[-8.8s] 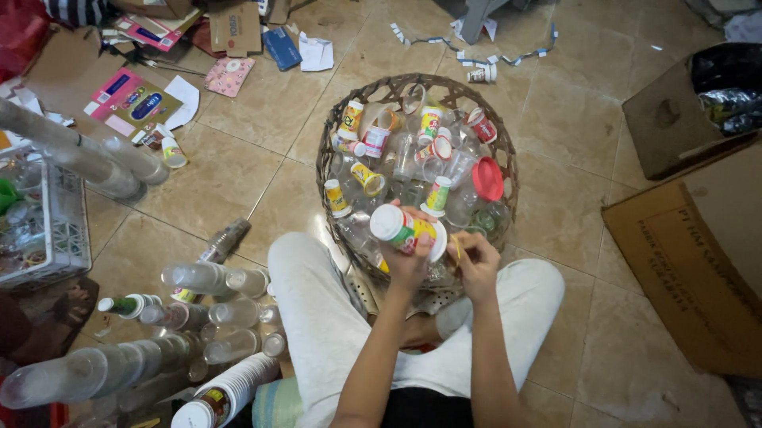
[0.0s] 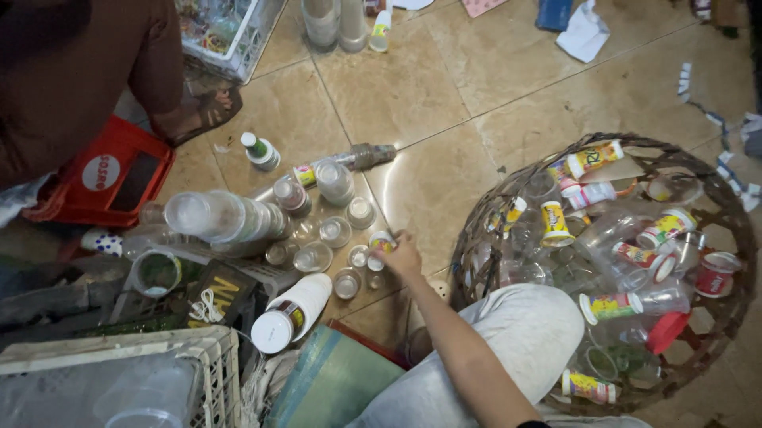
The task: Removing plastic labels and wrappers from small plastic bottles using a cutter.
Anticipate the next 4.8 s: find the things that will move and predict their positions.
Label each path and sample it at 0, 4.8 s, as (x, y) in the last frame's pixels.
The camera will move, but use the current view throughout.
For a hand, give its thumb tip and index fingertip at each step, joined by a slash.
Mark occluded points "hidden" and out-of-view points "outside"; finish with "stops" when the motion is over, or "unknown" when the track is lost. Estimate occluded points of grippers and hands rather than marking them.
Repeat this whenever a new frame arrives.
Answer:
white plastic cup with pink and yellow label: (611, 307) (639, 303)
right hand: (375, 250)/(397, 235) (664, 318)/(638, 306)

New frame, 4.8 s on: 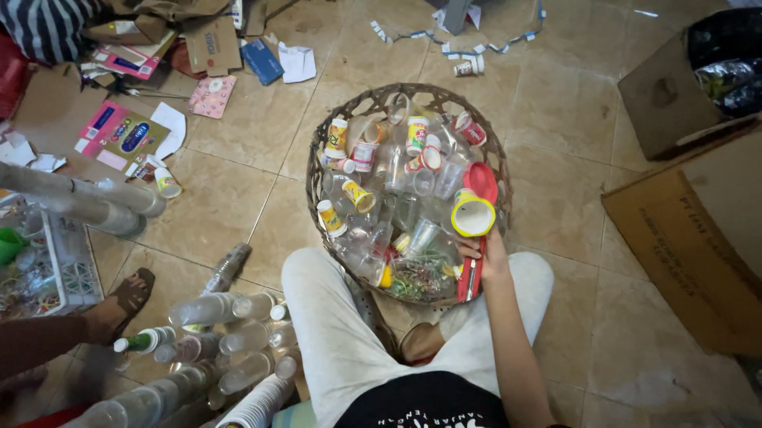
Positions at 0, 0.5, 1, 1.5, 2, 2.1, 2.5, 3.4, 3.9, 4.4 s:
white plastic cup with pink and yellow label: (473, 214) (473, 218) (452, 219) (447, 181) (406, 220) (400, 221) (369, 217) (360, 258) stops
red-handled cutter: (469, 276) (474, 280) (461, 282) (463, 250) (471, 288) (472, 277) (471, 276) (425, 288) (434, 287) (424, 286)
right hand: (489, 211)/(470, 219) (490, 217)/(470, 226) (471, 218)/(454, 222) (468, 182)/(456, 189) (454, 231)/(459, 215) (469, 224)/(462, 220) (459, 239)/(458, 226) (403, 282)/(405, 282) (413, 284)/(418, 286) (401, 277)/(404, 282)

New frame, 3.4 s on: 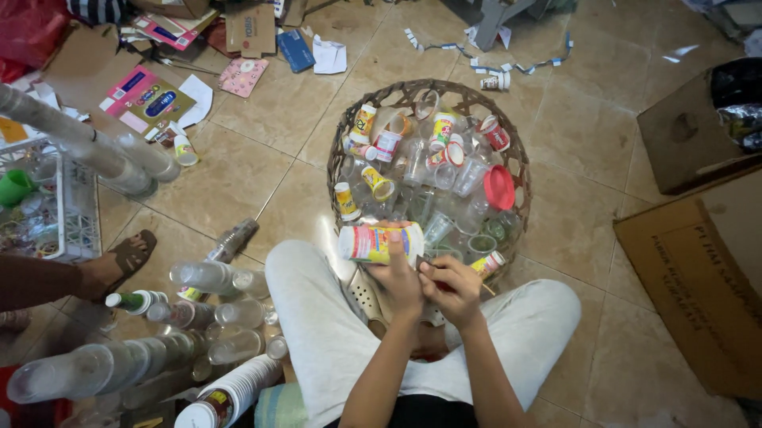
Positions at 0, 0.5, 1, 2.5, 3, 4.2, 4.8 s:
white plastic cup with pink and yellow label: (381, 244) (386, 243) (381, 242) (383, 244) (394, 245) (405, 254) (410, 253)
red-handled cutter: (441, 281) (448, 281) (441, 278) (451, 284) (452, 279) (465, 280) (473, 283)
left hand: (398, 232)/(374, 228) (403, 234)/(379, 218) (403, 233)/(373, 219) (408, 238)/(379, 216) (422, 240)/(383, 221) (435, 253)/(403, 231) (439, 249)/(407, 228)
right hand: (420, 272)/(421, 272) (428, 276)/(433, 279) (419, 266)/(421, 272) (429, 279)/(431, 282) (432, 270)/(434, 275) (446, 273)/(449, 278) (455, 278)/(460, 284)

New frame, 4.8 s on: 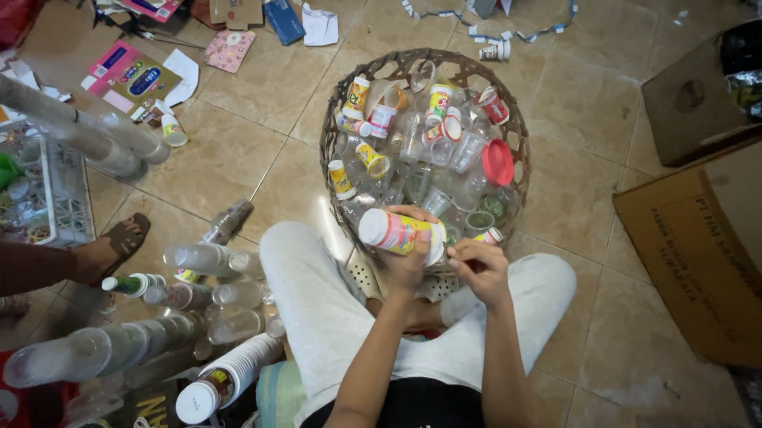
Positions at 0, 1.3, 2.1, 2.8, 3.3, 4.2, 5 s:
white plastic cup with pink and yellow label: (401, 234) (396, 215) (382, 223) (384, 228) (386, 232) (388, 241) (385, 235)
red-handled cutter: (467, 263) (456, 253) (441, 258) (440, 263) (438, 265) (439, 258) (440, 259)
left hand: (431, 230)/(398, 209) (425, 215)/(389, 195) (403, 207)/(367, 205) (401, 211)/(368, 211) (398, 216)/(370, 213) (409, 220)/(369, 218) (403, 218)/(369, 215)
right hand: (448, 258)/(453, 264) (435, 250)/(441, 251) (421, 250)/(423, 247) (424, 257)/(425, 255) (423, 260)/(424, 259) (423, 249)/(425, 254) (424, 252)/(424, 252)

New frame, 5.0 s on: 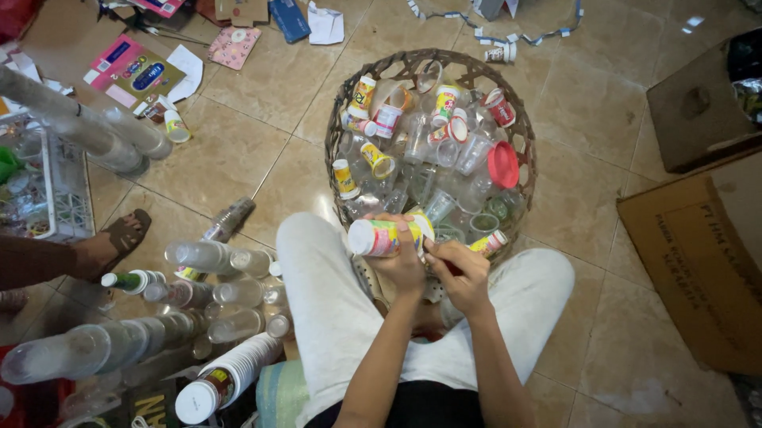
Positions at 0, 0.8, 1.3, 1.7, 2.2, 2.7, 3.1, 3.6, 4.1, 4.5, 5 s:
white plastic cup with pink and yellow label: (388, 237) (386, 235) (388, 238) (388, 241) (395, 248) (408, 252) (402, 241) (374, 218) stops
red-handled cutter: (443, 262) (443, 260) (446, 263) (451, 267) (463, 259) (470, 261) (473, 263) (473, 238) (456, 246) (460, 273) (473, 255)
left hand: (407, 220)/(373, 216) (399, 220)/(374, 215) (405, 222)/(373, 219) (404, 224)/(371, 218) (414, 228)/(378, 228) (432, 236)/(393, 239) (424, 229)/(396, 220) (389, 204)/(359, 193) (395, 199)/(373, 192) (399, 197)/(356, 194) (394, 203)/(353, 191)
right hand: (427, 254)/(427, 254) (427, 255)/(426, 255) (429, 256)/(431, 258) (434, 264)/(436, 265) (439, 265)/(451, 224) (448, 247)/(477, 216) (446, 250)/(484, 213) (446, 239)/(466, 198) (444, 246)/(446, 216) (472, 230)/(456, 242) (491, 216)/(482, 206)

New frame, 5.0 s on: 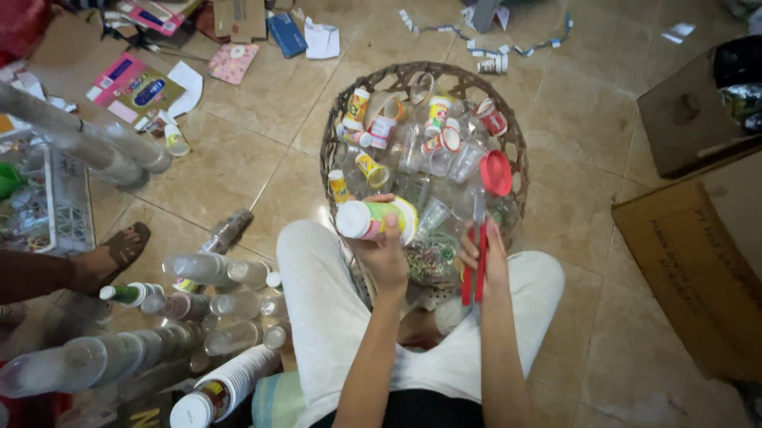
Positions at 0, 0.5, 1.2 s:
white plastic cup with pink and yellow label: (376, 221) (391, 235) (388, 242)
red-handled cutter: (475, 262) (458, 284) (441, 271)
left hand: (395, 211)/(355, 200) (406, 221)/(369, 212) (400, 230)/(353, 221)
right hand: (492, 222)/(483, 212) (442, 284)/(444, 280) (434, 274)/(431, 265)

